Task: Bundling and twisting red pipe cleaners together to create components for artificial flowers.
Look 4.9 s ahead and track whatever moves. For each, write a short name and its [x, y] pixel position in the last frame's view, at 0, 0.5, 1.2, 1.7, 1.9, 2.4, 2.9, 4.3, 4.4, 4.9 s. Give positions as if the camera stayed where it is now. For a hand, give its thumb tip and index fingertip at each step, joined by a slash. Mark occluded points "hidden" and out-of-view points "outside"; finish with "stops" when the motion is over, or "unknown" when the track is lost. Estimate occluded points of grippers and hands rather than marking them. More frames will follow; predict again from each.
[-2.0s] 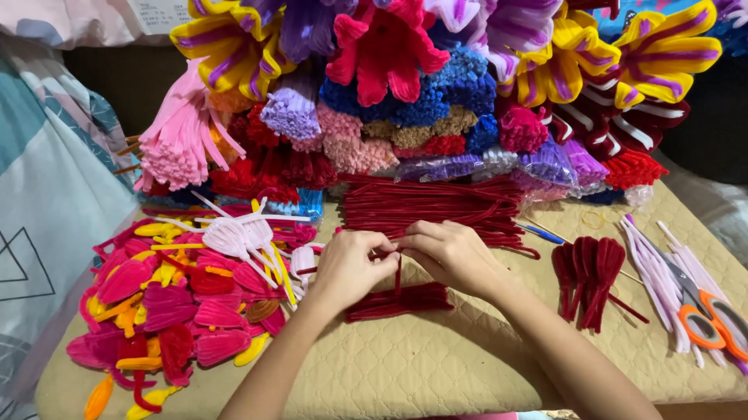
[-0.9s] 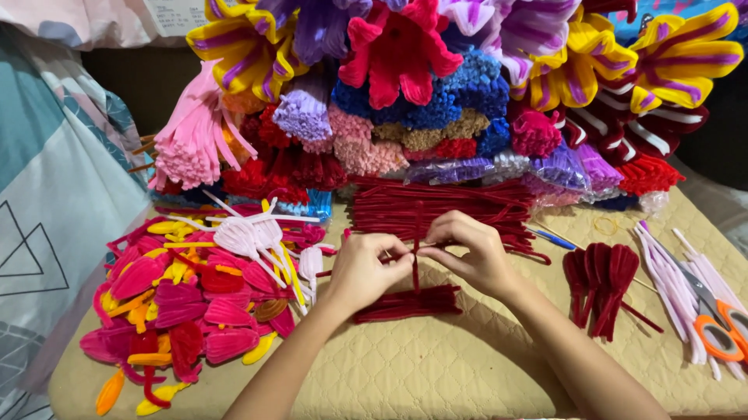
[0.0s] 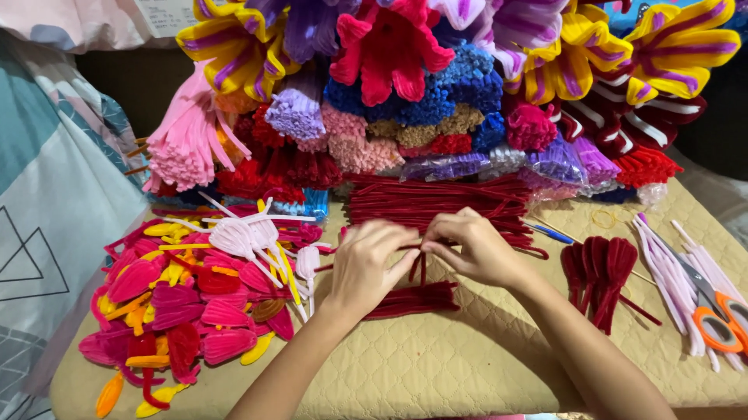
dark red pipe cleaner petal bundle: [421, 249] [425, 255] [367, 208] [382, 219] [382, 218] [385, 218] [362, 216] [381, 223] [387, 228] [411, 247]
short dark red pipe cleaner: hidden hidden hidden [407, 237] [408, 239] [407, 239] [399, 239] [424, 254] [439, 255] [418, 220]
left hand: [410, 252]/[416, 240] [428, 260]/[432, 255] [373, 212]/[378, 203] [386, 221]/[388, 215] [387, 218]/[393, 211] [393, 222]/[397, 209] [374, 219]/[379, 207] [387, 220]/[391, 215] [393, 223]/[399, 223] [420, 242]/[419, 246]
right hand: [423, 246]/[424, 250] [427, 239]/[429, 245] [409, 295]/[409, 292] [412, 245]/[415, 234] [411, 247]/[414, 234] [407, 247]/[412, 233] [412, 243]/[405, 239] [427, 275]/[423, 271] [439, 262]/[432, 254] [416, 221]/[414, 212]

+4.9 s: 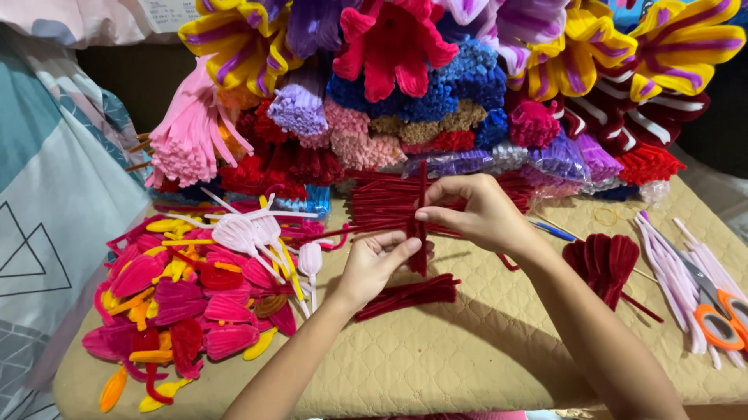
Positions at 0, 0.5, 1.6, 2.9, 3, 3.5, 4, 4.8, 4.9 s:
short dark red pipe cleaner: [422, 216] [428, 212] [415, 207] [414, 211] [412, 211] [417, 235] [424, 234] hidden hidden
left hand: [424, 237]/[423, 242] [434, 243]/[430, 239] [429, 241]/[423, 244] [414, 244]/[413, 243] [414, 246]/[412, 245] [419, 253]/[421, 250] [425, 250]/[421, 255] [413, 245]/[412, 245] [422, 246]/[419, 247]
right hand: [420, 217]/[418, 208] [423, 219]/[424, 215] [427, 225]/[418, 207] [428, 222]/[418, 215] [427, 223]/[419, 216] [424, 231]/[424, 229] [431, 230]/[416, 226] [427, 227]/[430, 219] [424, 224]/[424, 215]

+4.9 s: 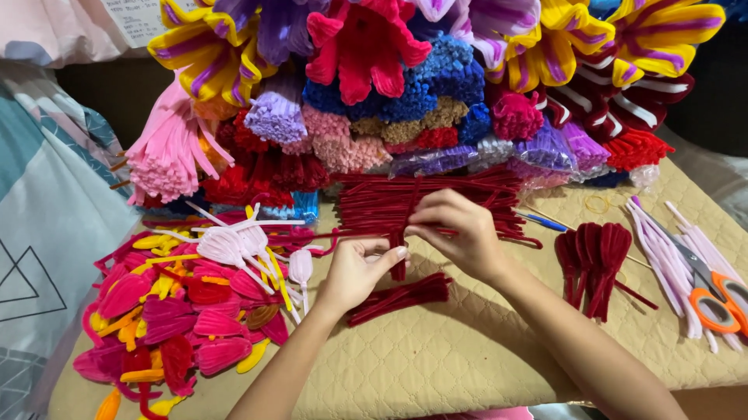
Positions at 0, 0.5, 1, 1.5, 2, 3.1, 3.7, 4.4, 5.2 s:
dark red pipe cleaner petal bundle: [397, 244] [398, 249] [404, 253] [391, 248] [364, 224] [396, 246] [409, 248] stops
left hand: [409, 250]/[407, 251] [399, 258]/[403, 259] [414, 268]/[417, 254] [405, 254]/[403, 254] [378, 225]/[376, 214] [407, 248]/[409, 240] [421, 257]/[422, 247] [424, 260]/[423, 250] [427, 260]/[426, 251]
right hand: [408, 228]/[408, 219] [407, 243]/[408, 241] [408, 244]/[418, 248] [415, 238]/[418, 232] [397, 296]/[395, 290] [418, 232]/[424, 231] [412, 229]/[413, 225] [412, 229]/[410, 226] [421, 237]/[418, 236]

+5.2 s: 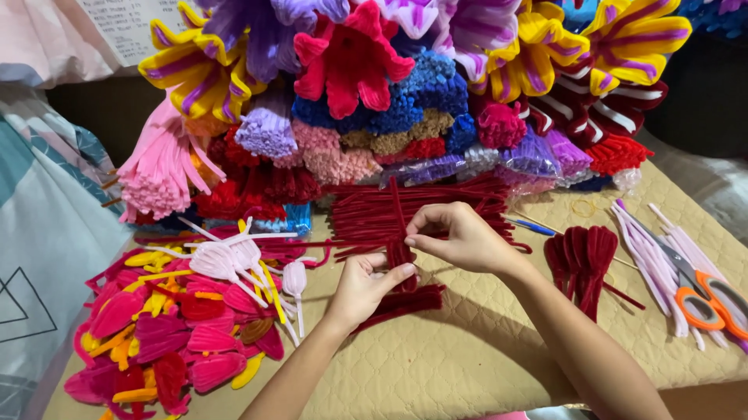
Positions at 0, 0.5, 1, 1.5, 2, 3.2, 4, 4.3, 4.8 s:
left hand: [417, 266]/[416, 257] [413, 257]/[412, 254] [409, 257]/[408, 257] [407, 259]/[408, 257] [400, 259]/[402, 257] [405, 266]/[404, 256] [397, 262]/[399, 254] [400, 260]/[399, 254] [395, 263]/[395, 273]
right hand: [409, 244]/[408, 243] [412, 237]/[407, 231] [404, 238]/[399, 219] [399, 238]/[403, 223] [398, 238]/[400, 230] [407, 241]/[406, 248] [406, 233]/[405, 233] [400, 232]/[398, 226] [405, 250]/[408, 254]

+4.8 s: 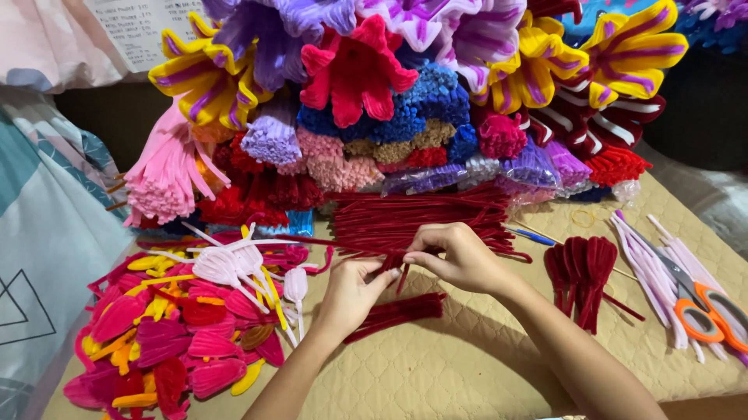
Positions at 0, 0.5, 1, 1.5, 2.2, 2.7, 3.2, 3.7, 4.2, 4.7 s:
dark red pipe cleaner petal bundle: [393, 261] [402, 276] [404, 275] [412, 273] [413, 284] [419, 304] [421, 302] [410, 301] [398, 287] [395, 280]
left hand: [397, 271]/[396, 281] [425, 294]/[428, 291] [421, 290]/[426, 288] [420, 290]/[415, 281] [405, 284]/[407, 309] [429, 317]/[448, 309] [404, 314]/[416, 318] [435, 318]/[460, 318] [424, 296]/[449, 286] [419, 290]/[434, 278]
right hand: [407, 258]/[410, 262] [412, 266]/[415, 271] [414, 267]/[407, 257] [409, 260]/[408, 261] [408, 272]/[405, 273] [413, 291]/[415, 295] [414, 292]/[418, 293] [408, 287]/[404, 284] [426, 266]/[424, 263] [409, 273]/[402, 273]

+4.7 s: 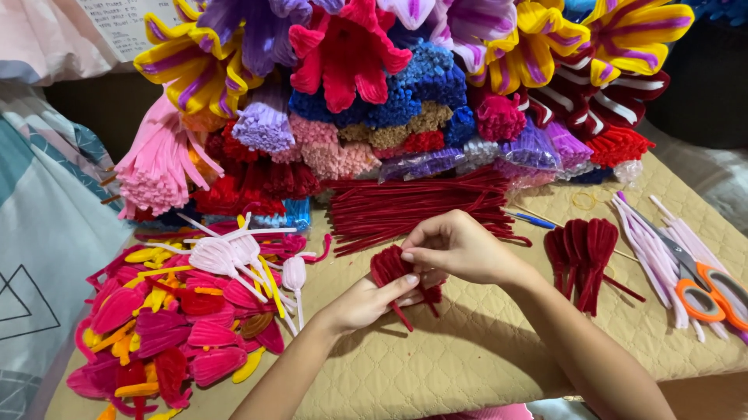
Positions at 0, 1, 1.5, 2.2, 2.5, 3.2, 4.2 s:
dark red pipe cleaner petal bundle: [393, 267] [410, 295] [351, 252] [348, 256] [343, 254] [343, 259] [365, 250]
left hand: [417, 277]/[433, 264] [437, 317]/[469, 323] [375, 238]/[387, 205] [374, 240]/[384, 202] [368, 234]/[370, 196] [373, 240]/[380, 197] [377, 268]/[369, 215]
right hand: [406, 259]/[400, 260] [421, 287]/[403, 285] [384, 251]/[376, 243] [394, 247]/[376, 239] [375, 276]/[371, 235] [380, 258]/[377, 249] [399, 244]/[401, 241]

